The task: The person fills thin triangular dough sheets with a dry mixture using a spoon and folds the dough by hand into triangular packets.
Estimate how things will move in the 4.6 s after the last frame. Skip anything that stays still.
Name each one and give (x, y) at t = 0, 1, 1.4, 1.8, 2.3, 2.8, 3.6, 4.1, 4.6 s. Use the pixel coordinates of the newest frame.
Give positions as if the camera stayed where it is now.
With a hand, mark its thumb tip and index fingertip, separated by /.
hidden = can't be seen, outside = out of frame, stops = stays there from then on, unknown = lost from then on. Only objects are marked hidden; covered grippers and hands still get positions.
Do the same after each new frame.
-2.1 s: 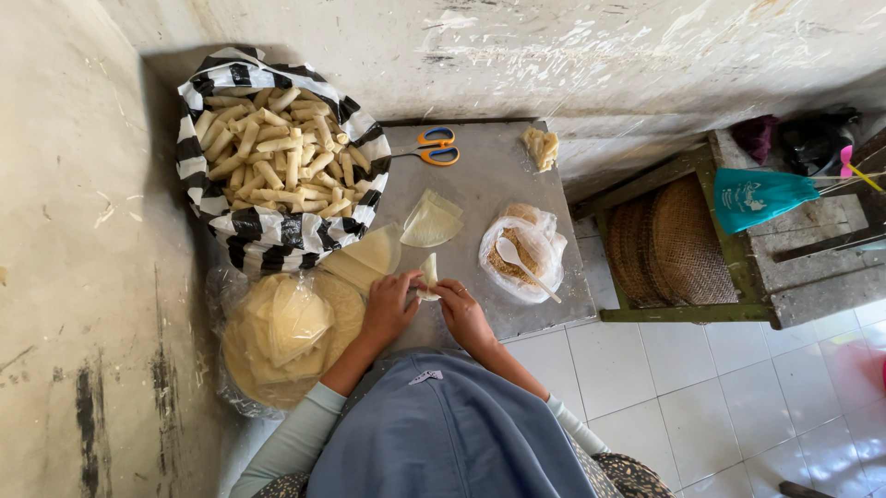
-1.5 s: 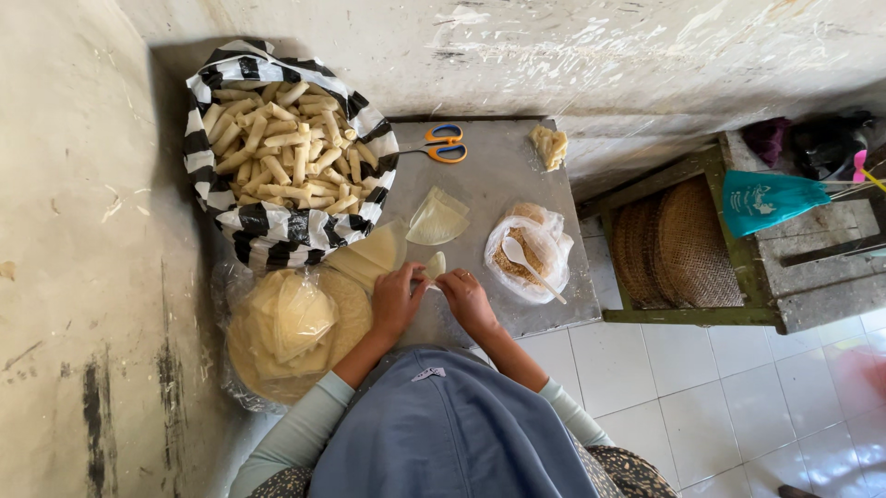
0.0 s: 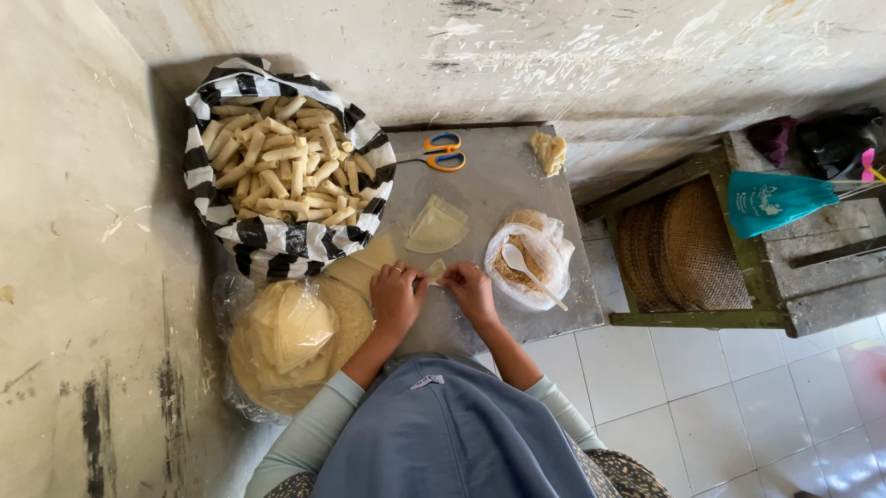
filled dough sheet: (435, 274) (435, 275) (437, 278) (432, 275) (433, 272) (411, 179) (239, 88) stops
filled dough sheet: hidden hidden hidden hidden hidden hidden (431, 235) (446, 274) (452, 280)
left hand: (428, 281)/(420, 278) (431, 277)/(424, 274) (432, 279)/(424, 277) (424, 272)/(415, 254) (410, 277)/(405, 254) (432, 292)/(430, 269) (452, 286)/(436, 250) (452, 314)/(443, 293) (429, 285)/(417, 274)
right hand: (443, 280)/(448, 275) (445, 278)/(447, 272) (447, 275)/(449, 270) (457, 293)/(440, 268) (449, 284)/(441, 254) (464, 221)/(464, 192) (568, 294)/(579, 291) (553, 308)/(559, 300) (558, 279)/(549, 270)

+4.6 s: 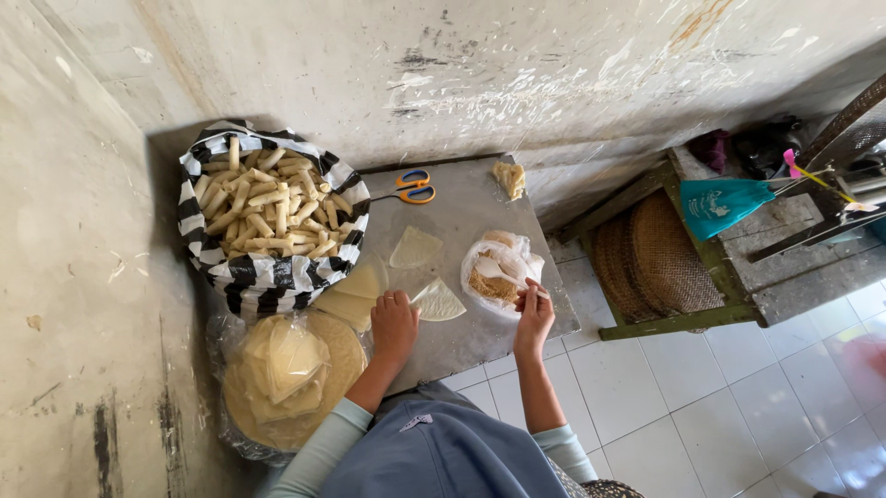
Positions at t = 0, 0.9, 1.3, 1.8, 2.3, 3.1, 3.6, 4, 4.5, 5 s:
white plastic spoon: (505, 278) (514, 286) (464, 301) (499, 291) (514, 280) stops
left hand: (418, 309)/(405, 300) (412, 304)/(406, 302) (413, 305)/(407, 298) (412, 314)/(410, 303) (419, 328)/(414, 304) (423, 329)/(425, 318) (419, 309)/(413, 303) (417, 315)/(415, 310) (420, 308)/(411, 305) (420, 308)/(415, 307)
right hand: (534, 288)/(525, 281) (548, 296)/(536, 292) (486, 305)/(478, 301) (505, 305)/(500, 300) (529, 303)/(535, 297) (434, 325)/(438, 312) (429, 309)/(430, 300) (436, 320)/(433, 310) (434, 310)/(439, 307) (435, 310)/(434, 306)

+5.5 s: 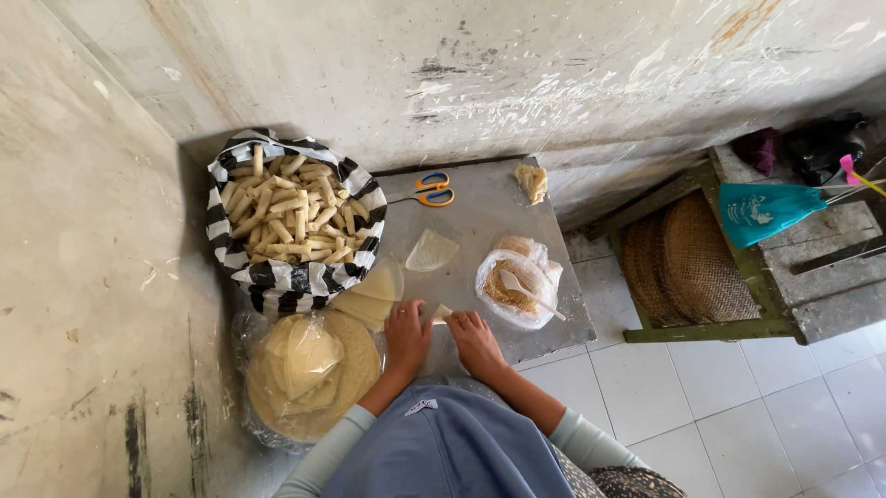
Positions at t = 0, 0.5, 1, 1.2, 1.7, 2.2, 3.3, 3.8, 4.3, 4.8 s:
white plastic spoon: (527, 293) (527, 293) (527, 291) (527, 290) (535, 296) (539, 298) (476, 313) (500, 309) (522, 298) (519, 302)
filled dough sheet: (440, 315) (442, 303) (313, 231) (240, 229) (246, 253) stops
filled dough sheet: (431, 252) (431, 252) (431, 252) (431, 252) (431, 252) (444, 248) (443, 308) stops
left hand: (432, 318)/(422, 304) (443, 313)/(440, 292) (338, 225)/(334, 222) (300, 216)/(276, 202) (442, 271)/(420, 245) (436, 251)/(424, 250) (423, 313)/(418, 312) (425, 314)/(418, 317) (434, 332)/(429, 315) (432, 335)/(432, 317)
right hand: (461, 338)/(448, 319) (479, 320)/(469, 294) (543, 311)/(558, 297) (552, 305)/(547, 296) (571, 312)/(560, 309) (569, 314)/(559, 309) (505, 320)/(498, 315) (523, 329)/(519, 326) (533, 322)/(543, 313) (460, 311)/(466, 303)

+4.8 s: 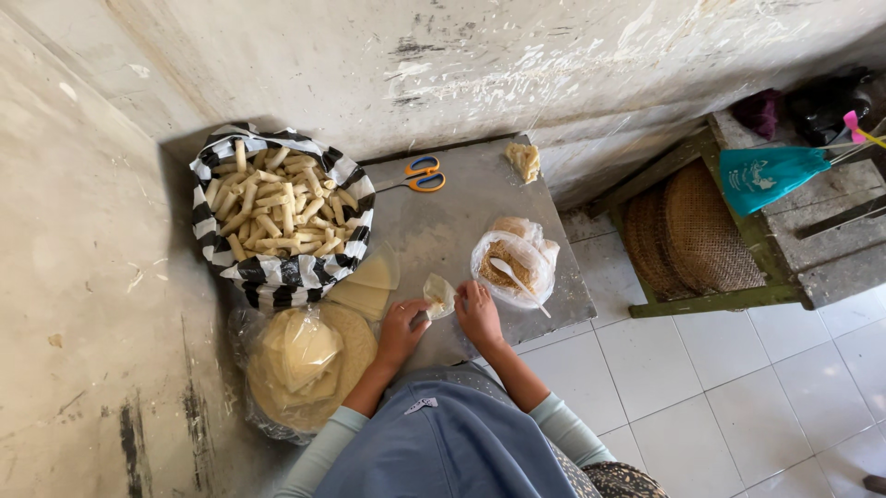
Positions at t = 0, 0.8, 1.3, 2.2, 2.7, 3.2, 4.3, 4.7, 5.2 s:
stack of triangular dough sheets: (375, 271) (375, 271) (375, 271) (375, 271) (375, 271) (375, 271) (359, 288) (363, 288) (374, 296)
thin triangular dough sheet: hidden hidden hidden hidden hidden hidden (378, 278) (403, 258) (415, 237)
left hand: (428, 323)/(427, 305) (425, 304)/(416, 297) (426, 305)/(422, 300) (428, 304)/(422, 304) (428, 311)/(415, 299) (399, 321)/(386, 307) (376, 290)/(359, 287) (362, 294)/(344, 283) (370, 299)/(353, 284)
right hand: (455, 297)/(461, 289) (431, 301)/(438, 287) (440, 305)/(438, 298) (443, 304)/(440, 300) (455, 330)/(442, 310) (452, 302)/(434, 272) (384, 279)/(379, 261) (407, 252)/(412, 244) (443, 222)/(442, 218)

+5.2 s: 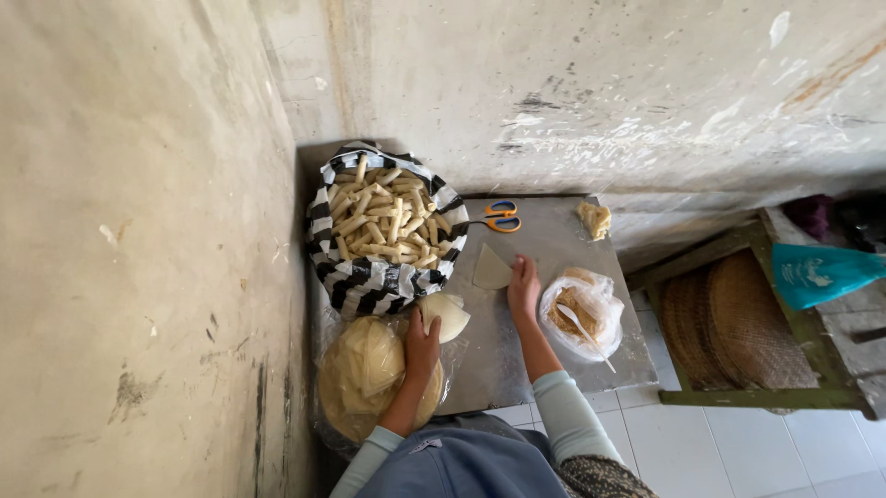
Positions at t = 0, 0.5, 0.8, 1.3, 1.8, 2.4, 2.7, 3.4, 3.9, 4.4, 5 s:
thin triangular dough sheet: hidden hidden (445, 318) (461, 299) (490, 345) (482, 277) (484, 276) (491, 272) (491, 272) hidden hidden
thin triangular dough sheet: hidden hidden hidden hidden hidden hidden hidden (447, 315) (460, 314) (484, 295) (484, 287)
left hand: (438, 317)/(421, 302) (436, 318)/(435, 309) (424, 314)/(435, 312) (416, 312)/(422, 303) (420, 313)/(427, 303) (422, 307)/(432, 301) (423, 311)/(434, 306) (426, 315)/(425, 316) (419, 313)/(421, 314) (424, 314)/(427, 316) (429, 312)/(431, 316)
right hand: (517, 256)/(515, 253) (451, 318)/(459, 305) (455, 311)/(462, 304) (457, 303)/(455, 294) (518, 334)/(476, 323) (491, 270)/(495, 257) (494, 276)/(503, 260) (435, 324)/(448, 312) (483, 298)/(474, 297) (498, 283)/(501, 280) (498, 276)/(504, 271)

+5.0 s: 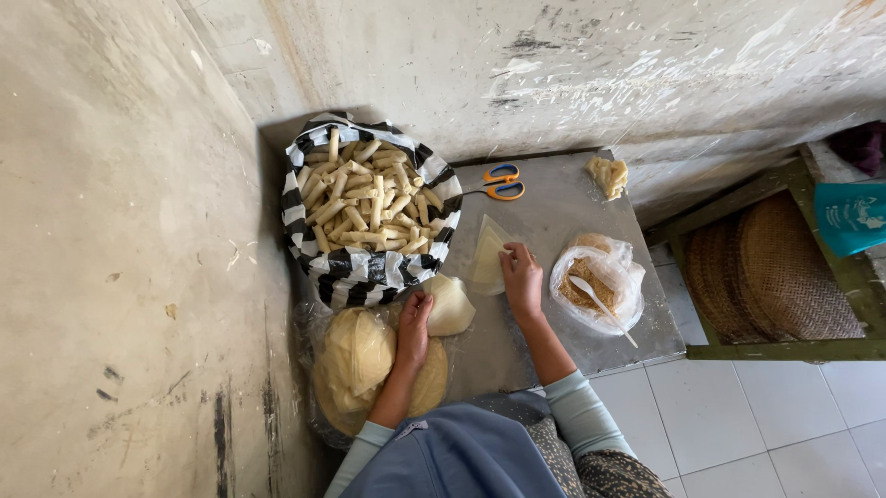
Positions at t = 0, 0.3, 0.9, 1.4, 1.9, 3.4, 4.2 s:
thin triangular dough sheet: hidden hidden (452, 307) (461, 295) (493, 282) (496, 271) (496, 271)
right hand: (502, 253)/(508, 247) (497, 256)/(510, 244) (438, 315)/(454, 303) (472, 293)/(468, 291) (502, 274)/(510, 266) (439, 314)/(453, 303) (455, 301)/(455, 300)

